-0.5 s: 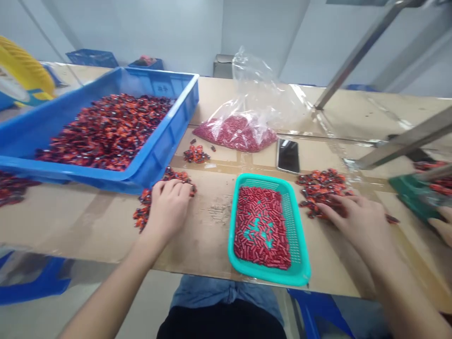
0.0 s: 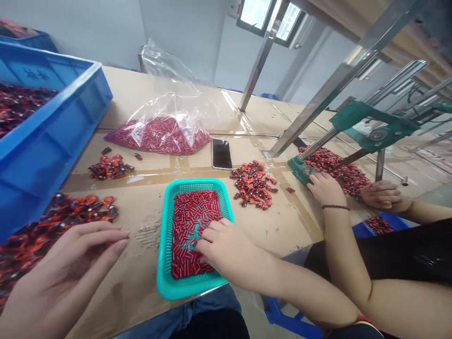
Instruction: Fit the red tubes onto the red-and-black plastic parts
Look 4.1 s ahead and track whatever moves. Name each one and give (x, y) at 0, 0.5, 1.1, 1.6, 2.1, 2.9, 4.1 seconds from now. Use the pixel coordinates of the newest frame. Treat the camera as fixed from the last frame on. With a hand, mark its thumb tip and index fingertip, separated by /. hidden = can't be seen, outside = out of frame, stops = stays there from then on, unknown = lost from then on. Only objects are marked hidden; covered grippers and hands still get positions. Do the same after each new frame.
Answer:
red-and-black plastic part: hidden (157, 271) (177, 287) (193, 324) (189, 301) hidden hidden
right hand: (199, 258)/(202, 254) (201, 246)/(193, 247) (195, 284)/(184, 291) outside/(171, 321) (192, 305)/(174, 311) (252, 194)/(259, 186) (189, 287)/(191, 308)

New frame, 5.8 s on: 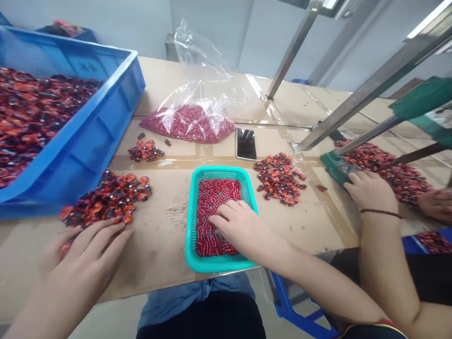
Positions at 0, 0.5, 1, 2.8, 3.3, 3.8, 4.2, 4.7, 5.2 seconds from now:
red-and-black plastic part: hidden hidden hidden (204, 292) (235, 234) hidden hidden hidden hidden
red-and-black plastic part: hidden hidden hidden hidden hidden hidden (169, 260) (189, 267) (200, 271)
right hand: (220, 225)/(216, 224) (223, 218)/(218, 220) (220, 219)/(221, 220) (195, 302)/(194, 279) (239, 241)/(230, 224) (256, 206)/(254, 195) (215, 229)/(211, 237) (217, 260)/(220, 279) (209, 270)/(218, 277)

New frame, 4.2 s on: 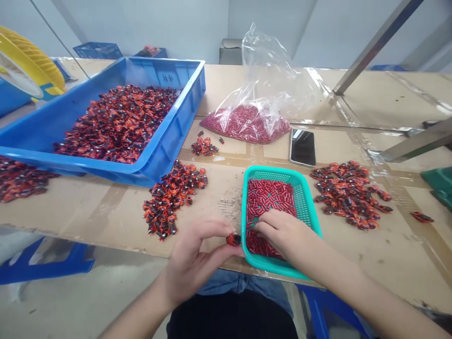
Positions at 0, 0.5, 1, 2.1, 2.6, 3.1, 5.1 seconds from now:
red-and-black plastic part: (234, 240) (254, 252) (263, 259) hidden hidden hidden hidden
red-and-black plastic part: hidden hidden hidden hidden (219, 237) (244, 251) hidden
left hand: (238, 250)/(231, 234) (251, 253)/(234, 269) (254, 256)/(240, 288) (161, 238)/(176, 233) (229, 240)/(219, 234) (255, 262)/(233, 256) (197, 219)/(198, 219)
right hand: (263, 227)/(258, 233) (282, 255)/(283, 274) (272, 261)/(277, 271) unknown

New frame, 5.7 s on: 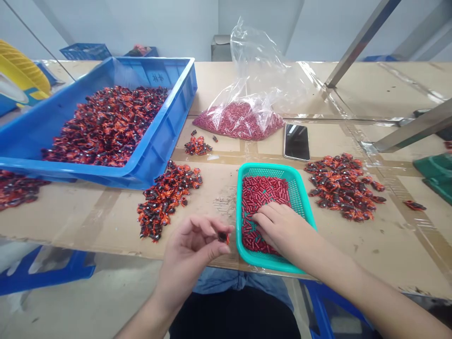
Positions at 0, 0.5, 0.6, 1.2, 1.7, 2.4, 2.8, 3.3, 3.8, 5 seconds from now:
red-and-black plastic part: (223, 236) (240, 260) (242, 259) (257, 262) (272, 288) hidden hidden hidden hidden hidden
red-and-black plastic part: hidden hidden hidden hidden hidden hidden (198, 207) (219, 239) (225, 247) hidden
left hand: (232, 243)/(214, 238) (246, 265)/(224, 272) (248, 265)/(226, 273) (251, 261)/(242, 290) (262, 306)/(276, 301) (180, 204)/(182, 198) (198, 210)/(196, 210) (229, 237)/(228, 235) (239, 254)/(230, 241) (246, 315)/(274, 277)
right hand: (263, 221)/(260, 227) (264, 226)/(262, 231) (267, 244)/(264, 246) (263, 265)/(268, 274) (266, 312)/(252, 280) unknown

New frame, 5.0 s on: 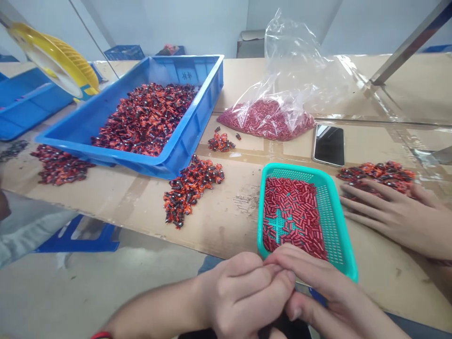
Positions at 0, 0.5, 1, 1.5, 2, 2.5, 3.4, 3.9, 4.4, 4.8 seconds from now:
red-and-black plastic part: hidden hidden hidden hidden hidden (364, 292) hidden (372, 249) (379, 228) (393, 222)
red-and-black plastic part: hidden hidden hidden hidden hidden (226, 184) (226, 184) (226, 184) (237, 195) (249, 206)
small red tube: hidden hidden hidden hidden (289, 199) (337, 284) hidden hidden hidden hidden
left hand: (273, 309)/(307, 278) (231, 184)/(240, 180) (225, 176)/(231, 179) (229, 174)/(224, 177) unknown
right hand: (286, 299)/(271, 283) (361, 204)/(359, 195) (354, 184)/(349, 174) (297, 200)/(299, 189) (290, 196)/(290, 199) (360, 294)/(317, 276) (321, 287)/(310, 282) (301, 302)/(287, 258) (362, 238)/(359, 214) (353, 220)/(342, 203)

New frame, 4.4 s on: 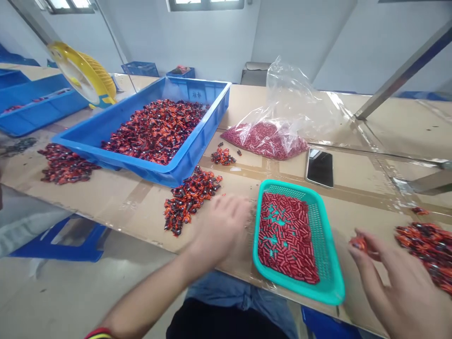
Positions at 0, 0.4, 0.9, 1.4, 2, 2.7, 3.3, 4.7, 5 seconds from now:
red-and-black plastic part: (359, 243) (369, 238) (383, 231) stops
red-and-black plastic part: (236, 203) (249, 213) (275, 235) (294, 251) (352, 240) (388, 233) stops
red-and-black plastic part: hidden hidden hidden hidden hidden hidden (226, 192) (277, 270) (292, 303)
left hand: (245, 214)/(251, 213) (233, 198)/(240, 198) (264, 244)/(263, 241) (270, 259)/(270, 270) (289, 338)/(294, 318) (220, 182)/(223, 189) (230, 193)/(229, 192) (269, 266)/(274, 280) (275, 303)/(292, 313)
right hand: (348, 254)/(345, 232) (340, 237)/(330, 221) (292, 229)/(287, 231) (299, 272)/(292, 273) (293, 293)/(269, 271) (366, 226)/(368, 217) (306, 228)/(298, 234) (283, 276)/(286, 281) (284, 292)/(274, 282)

